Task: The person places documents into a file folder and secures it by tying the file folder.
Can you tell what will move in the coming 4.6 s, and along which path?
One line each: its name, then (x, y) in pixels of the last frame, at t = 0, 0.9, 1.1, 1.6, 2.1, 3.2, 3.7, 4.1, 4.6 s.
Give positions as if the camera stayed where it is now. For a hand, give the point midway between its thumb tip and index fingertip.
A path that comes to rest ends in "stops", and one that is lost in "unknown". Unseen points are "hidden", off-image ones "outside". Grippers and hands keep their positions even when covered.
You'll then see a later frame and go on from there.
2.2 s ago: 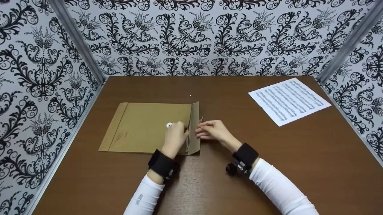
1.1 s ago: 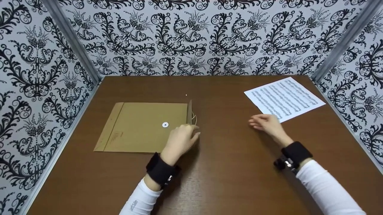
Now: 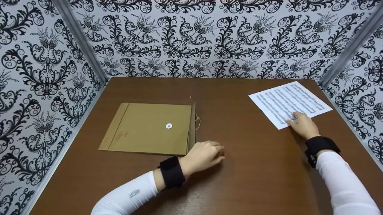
white sheet of printed music: (291, 104) (289, 106) (288, 107) (285, 110) (280, 115) (263, 122) (259, 124) (257, 126) (255, 127)
right hand: (291, 119) (292, 123) (291, 127) (287, 132) (280, 139) (263, 149) (258, 151) (254, 153) (251, 155)

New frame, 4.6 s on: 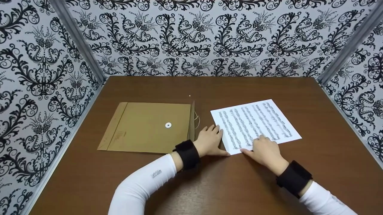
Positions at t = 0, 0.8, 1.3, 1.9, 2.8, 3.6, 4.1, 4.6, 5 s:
white sheet of printed music: (256, 126) (253, 128) (251, 130) (252, 130) (252, 130) (253, 130) (251, 128) (249, 127) (247, 126)
left hand: (227, 144) (224, 144) (221, 145) stops
right hand: (251, 153) (255, 147) (276, 133) (283, 130) (285, 129) (280, 131) (273, 131) (269, 127) (265, 125)

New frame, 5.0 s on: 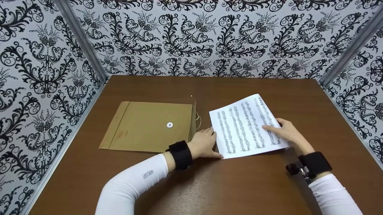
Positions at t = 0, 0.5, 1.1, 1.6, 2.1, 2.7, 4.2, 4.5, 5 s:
white sheet of printed music: (249, 127) (246, 125) (246, 122) (238, 121) (230, 126) (222, 126) (220, 132) (220, 130) (220, 126)
left hand: (219, 146) (218, 140) (221, 129) (215, 124) (209, 123) (198, 125) (188, 129) (186, 128) (180, 124)
right hand: (267, 127) (266, 126) (264, 126) (257, 128) (249, 130) (252, 126) (246, 131) (246, 129) (245, 124)

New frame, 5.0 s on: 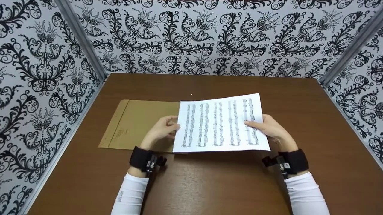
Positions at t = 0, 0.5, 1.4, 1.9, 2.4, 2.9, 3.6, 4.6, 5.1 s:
white sheet of printed music: (221, 125) (224, 123) (234, 124) (234, 123) (232, 122) (231, 122) (229, 123) (227, 120) (224, 120)
left hand: (180, 123) (187, 126) (197, 131) (199, 132) (201, 132) (197, 131) (189, 133) stops
right hand: (246, 123) (249, 122) (259, 123) (257, 121) (256, 120) (254, 121) (252, 122) (250, 121) (246, 120)

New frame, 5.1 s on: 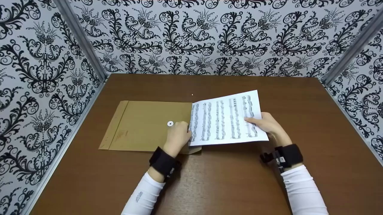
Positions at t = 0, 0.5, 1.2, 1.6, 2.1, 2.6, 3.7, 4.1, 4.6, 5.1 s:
white sheet of printed music: (225, 120) (221, 122) (214, 123) (208, 124) (202, 124) (196, 124) stops
right hand: (247, 120) (245, 123) (239, 124) (233, 125) (226, 123) (219, 122) (205, 122) (206, 121) (215, 121) (214, 124)

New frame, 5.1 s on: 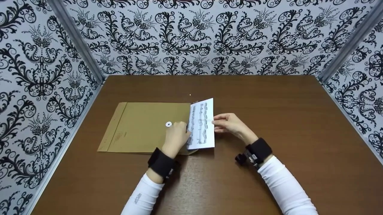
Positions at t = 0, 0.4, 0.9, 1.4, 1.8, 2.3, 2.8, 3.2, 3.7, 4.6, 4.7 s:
right hand: (212, 124) (207, 123) (200, 123) (198, 122) (197, 125) (194, 129) (190, 129) (188, 129) (187, 129) (193, 127) (195, 127)

